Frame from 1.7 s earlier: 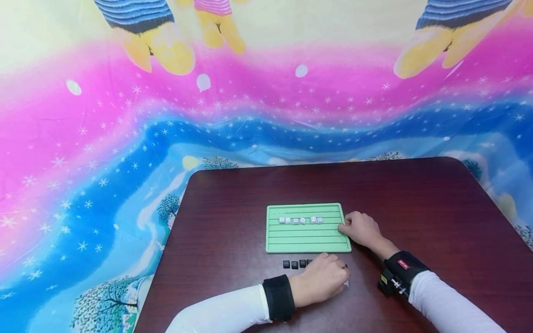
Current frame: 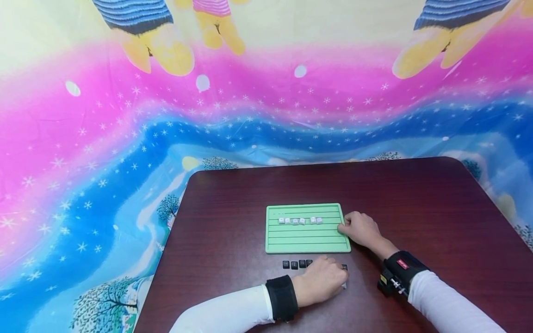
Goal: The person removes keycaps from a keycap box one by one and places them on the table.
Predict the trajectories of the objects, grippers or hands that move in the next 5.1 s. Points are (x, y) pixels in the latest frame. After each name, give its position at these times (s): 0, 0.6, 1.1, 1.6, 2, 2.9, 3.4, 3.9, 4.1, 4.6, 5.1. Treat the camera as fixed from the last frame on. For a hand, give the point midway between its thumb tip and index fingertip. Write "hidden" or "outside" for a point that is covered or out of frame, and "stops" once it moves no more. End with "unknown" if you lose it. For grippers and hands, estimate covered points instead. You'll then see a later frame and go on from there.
left hand: (342, 284) (344, 278) (342, 262) (339, 248) (335, 240) (327, 228) (324, 222) (323, 221) (323, 221) (321, 218) (321, 217)

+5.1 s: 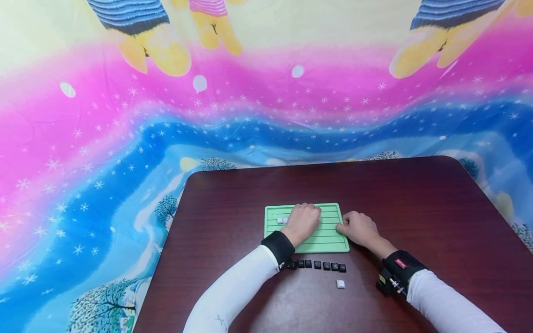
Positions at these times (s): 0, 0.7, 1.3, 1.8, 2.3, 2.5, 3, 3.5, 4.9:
white keycap: hidden hidden (319, 226) (321, 230) (323, 237) (324, 240) (327, 245) (328, 250) (333, 276)
left hand: (320, 217) (317, 218) (320, 226) (323, 231) (325, 238) (326, 241) (328, 246) (330, 251) (335, 278)

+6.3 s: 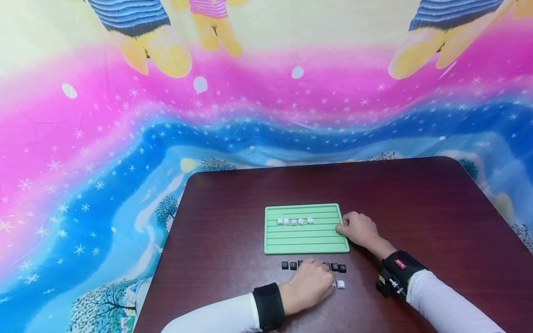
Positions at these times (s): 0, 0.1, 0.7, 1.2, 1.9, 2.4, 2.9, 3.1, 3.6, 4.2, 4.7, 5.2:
left hand: (334, 286) (334, 286) (335, 265) (330, 247) (324, 234) (317, 226) (312, 221) (312, 220) (312, 221) (312, 221) (314, 221) (317, 225)

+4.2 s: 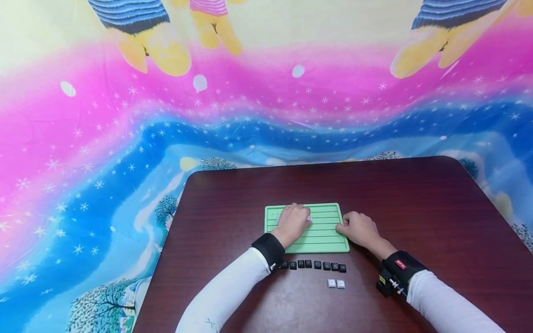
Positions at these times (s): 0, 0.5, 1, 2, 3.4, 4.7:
white keycap: (309, 218) (311, 220) (314, 224) (317, 232) (323, 248) (323, 277)
left hand: (312, 221) (314, 221) (318, 225) (320, 233) (327, 251) (327, 279)

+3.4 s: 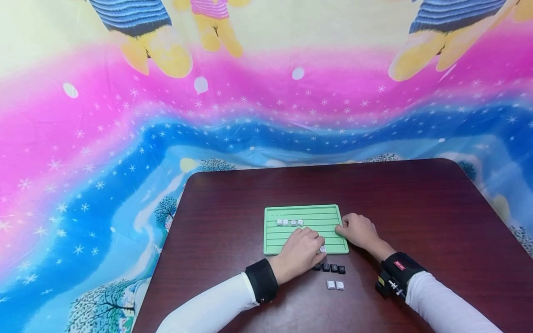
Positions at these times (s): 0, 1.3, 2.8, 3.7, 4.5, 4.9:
white keycap: (322, 249) (323, 278) (323, 284) stops
left hand: (326, 252) (327, 280) (326, 271) (314, 231) (308, 221) (306, 222)

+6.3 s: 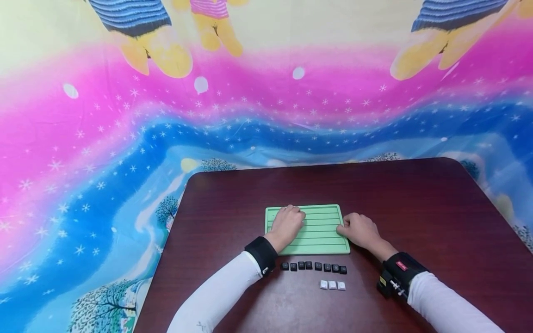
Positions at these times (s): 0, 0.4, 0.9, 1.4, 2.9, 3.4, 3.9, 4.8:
left hand: (306, 222) (308, 221) (310, 222) (314, 225) (318, 240) (319, 245) (319, 252) (323, 269)

